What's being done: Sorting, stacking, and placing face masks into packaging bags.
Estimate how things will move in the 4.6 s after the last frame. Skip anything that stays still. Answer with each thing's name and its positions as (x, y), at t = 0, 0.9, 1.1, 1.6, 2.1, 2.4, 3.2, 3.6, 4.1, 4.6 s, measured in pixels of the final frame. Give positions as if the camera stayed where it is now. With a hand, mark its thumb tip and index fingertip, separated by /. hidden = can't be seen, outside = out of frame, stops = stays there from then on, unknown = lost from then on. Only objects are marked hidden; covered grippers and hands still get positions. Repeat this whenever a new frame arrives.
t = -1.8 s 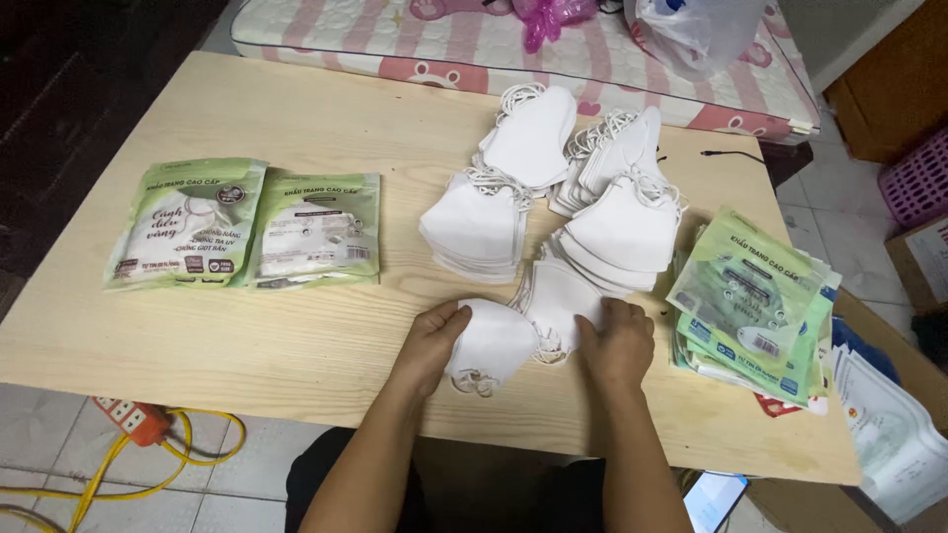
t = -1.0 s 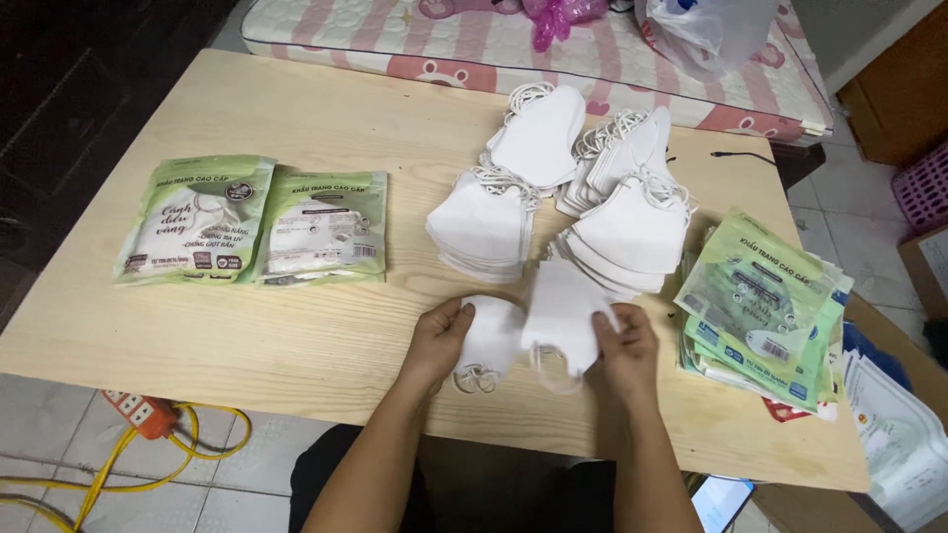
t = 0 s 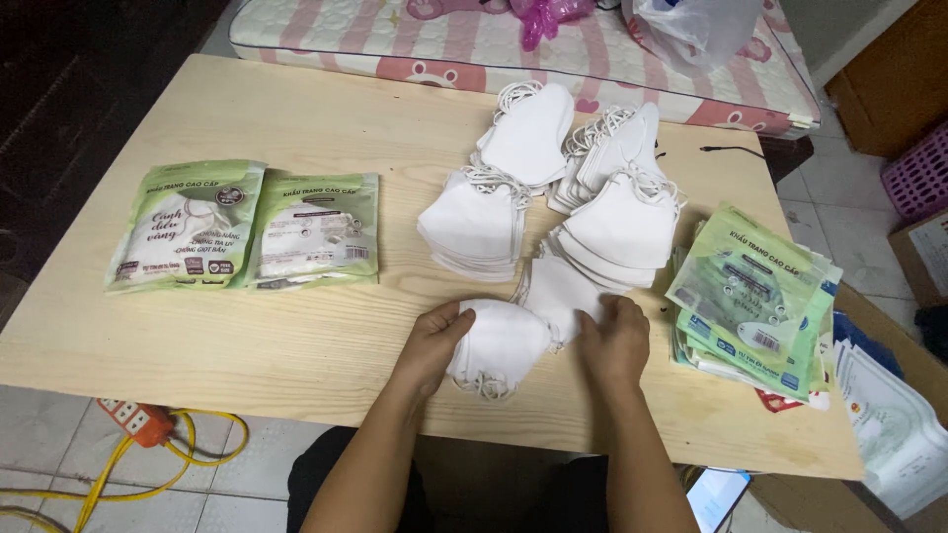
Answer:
bunch of white face masks: (499, 346) (483, 338) (497, 342) (500, 342) (495, 343) (488, 340) (504, 350) (482, 348) (502, 351) (483, 335)
white face mask: (564, 295) (527, 325) (510, 333) hidden hidden hidden hidden hidden hidden hidden
white face mask: hidden hidden (564, 288) (560, 291) (565, 299) (574, 319) (514, 342) (533, 326) (509, 346) hidden
left hand: (475, 313)/(484, 305) (467, 302)/(474, 292) (471, 304)/(479, 294) (477, 311)/(483, 301) (470, 311)/(477, 300) (466, 310)/(473, 301) (486, 313)/(496, 308) (476, 309)/(485, 303) (485, 311)/(492, 306) (462, 308)/(464, 298)
right hand: (583, 314)/(606, 302) (548, 327)/(558, 320) (538, 332)/(548, 326) (577, 311)/(594, 309) (588, 310)/(597, 307) (619, 314)/(628, 308) (548, 331)/(556, 324) (571, 320)/(579, 314) (531, 337)/(540, 329) (551, 325)/(551, 313)

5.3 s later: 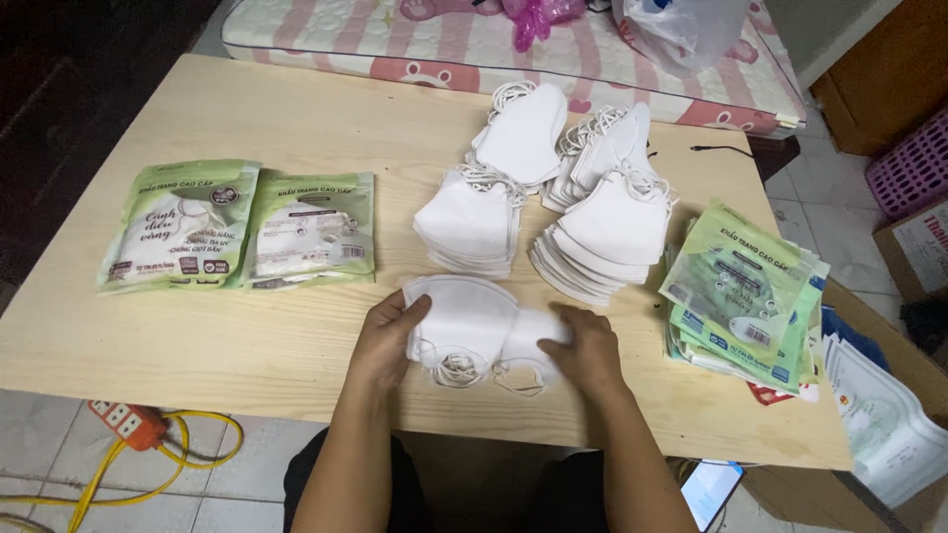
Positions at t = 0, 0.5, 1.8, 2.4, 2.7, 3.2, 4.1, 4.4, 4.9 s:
bunch of white face masks: (462, 326) (464, 325) (463, 326) (463, 325) (481, 341) (485, 337) (493, 357) (494, 348) (495, 344)
white face mask: (532, 339) (549, 326) hidden hidden hidden hidden hidden hidden hidden
white face mask: hidden hidden (527, 340) (563, 308) (520, 340) hidden hidden hidden hidden
left hand: (432, 295)/(436, 285) (434, 297)/(437, 289) (437, 302)/(440, 290) (436, 300)/(439, 286) (468, 309)/(475, 296) (466, 315)/(450, 282) (431, 292)/(467, 284) (438, 300)/(458, 282) (433, 289)/(462, 283)
right hand: (541, 344)/(553, 308) (578, 316)/(586, 310) (524, 329)/(541, 309) (575, 315)/(587, 308) (530, 340)/(541, 307) (537, 328)/(538, 305) (479, 369)/(488, 329) (490, 362)/(496, 320) (497, 361)/(499, 341)

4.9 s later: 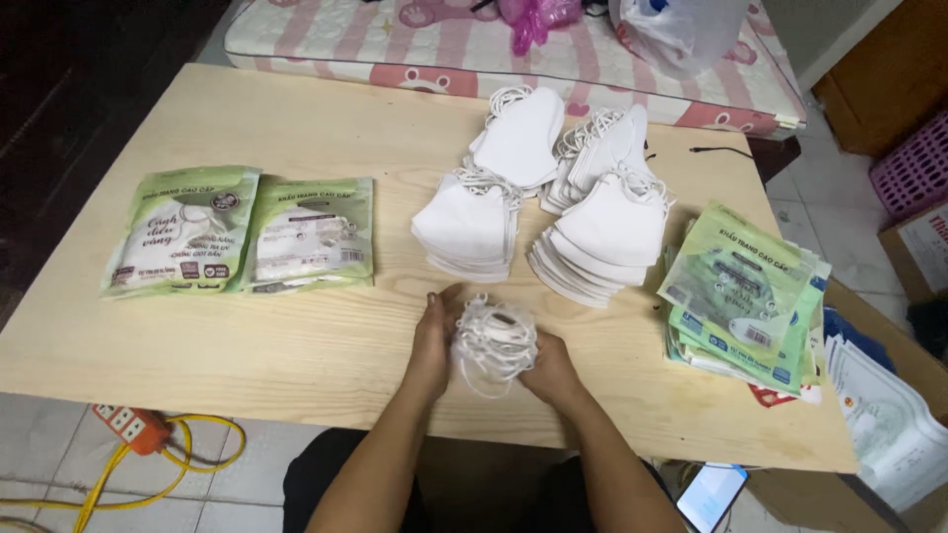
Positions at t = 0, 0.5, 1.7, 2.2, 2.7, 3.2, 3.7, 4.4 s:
bunch of white face masks: (493, 342) (492, 339) (460, 368) (462, 368) (470, 372) stops
left hand: (432, 288)/(461, 282) (484, 325)/(487, 306) (422, 286)/(449, 317) (430, 288)/(449, 320) (441, 291)/(462, 319) (443, 290)/(461, 316) (446, 292)/(455, 323) (449, 298)/(465, 312)
right hand: (496, 360)/(498, 340) (515, 343)/(505, 310) (483, 381)/(486, 359) (482, 377)/(482, 356) (481, 382)/(478, 361) (493, 366)/(485, 326) (488, 373)/(481, 347) (479, 386)/(478, 353)

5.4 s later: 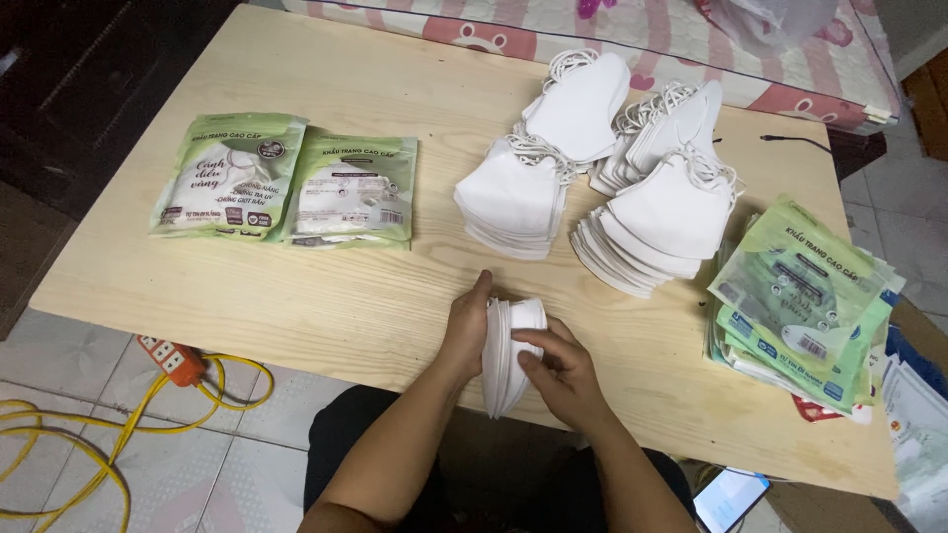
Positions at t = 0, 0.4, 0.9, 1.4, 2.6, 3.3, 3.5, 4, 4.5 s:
bunch of white face masks: (510, 351) (509, 350) (510, 350) (510, 348) (511, 346) (481, 343) (483, 341) (493, 338) (517, 353)
white face mask: (674, 207) (674, 207) (674, 207) (674, 207) (674, 207) (679, 200) (683, 196) (506, 323) hidden
left hand: (488, 274)/(502, 294) (488, 273)/(502, 293) (488, 270)/(500, 293) (488, 271)/(502, 292) (487, 268)/(503, 287) (484, 270)/(507, 300) (482, 269)/(511, 297) (479, 259)/(505, 272) (497, 278)/(506, 275)
right hand: (522, 354)/(513, 335) (515, 365)/(515, 330) (509, 363)/(514, 334) (514, 362)/(516, 332) (530, 359)/(542, 312) (666, 249)/(662, 230) (670, 246)/(668, 225) (511, 358)/(504, 348) (518, 358)/(526, 346)

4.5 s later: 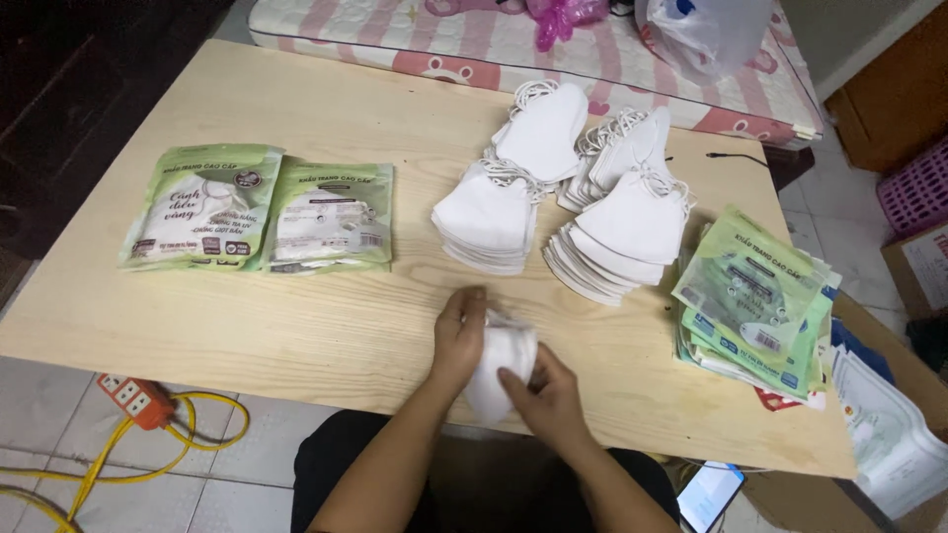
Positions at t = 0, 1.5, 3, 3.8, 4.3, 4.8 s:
bunch of white face masks: (501, 367) (516, 325) (649, 362) (592, 379) (572, 373) (526, 389)
light green mask packaging bag: (751, 283) (773, 288) (535, 352) (531, 342) (537, 386) (549, 402)
left hand: (477, 296)/(485, 293) (506, 331)/(501, 301) (588, 393)/(577, 342) (555, 371)/(556, 332) (575, 385)/(586, 347) (596, 443)/(618, 415)
right hand: (502, 372)/(509, 360) (695, 298)/(702, 301) (670, 376)/(677, 365) (604, 387)/(610, 367) (568, 376)/(568, 361) (553, 378)/(548, 358)

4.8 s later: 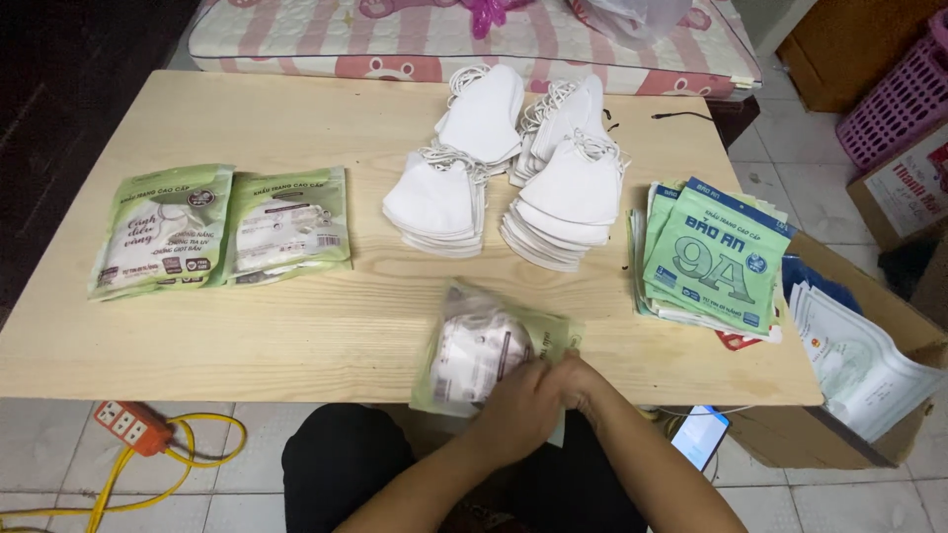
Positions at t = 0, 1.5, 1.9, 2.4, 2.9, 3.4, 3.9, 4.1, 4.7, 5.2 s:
bunch of white face masks: (486, 355) (507, 414) (510, 417) (504, 382) (467, 342) (462, 332) (484, 302) (476, 297) (438, 287) (437, 285)
light green mask packaging bag: (489, 355) (518, 394) (520, 397) (506, 359) (458, 310) (451, 296) (485, 273) (481, 268) (438, 254) (439, 252)
left hand: (554, 395)/(570, 365) (482, 348)/(489, 348) (486, 352)/(494, 348) (461, 328)/(454, 329) (423, 296)/(417, 287) (408, 292)/(407, 274) (430, 322)/(431, 308) (441, 335)/(433, 289) (418, 325)/(417, 298) (420, 322)/(419, 293)
right hand: (512, 343)/(507, 325) (680, 406)/(707, 410) (681, 407)/(703, 411) (670, 435)/(660, 434) (494, 316)/(509, 312) (494, 329)/(492, 311) (523, 302)/(525, 286) (520, 297)/(521, 283) (719, 456)/(718, 444) (687, 473)/(706, 436)

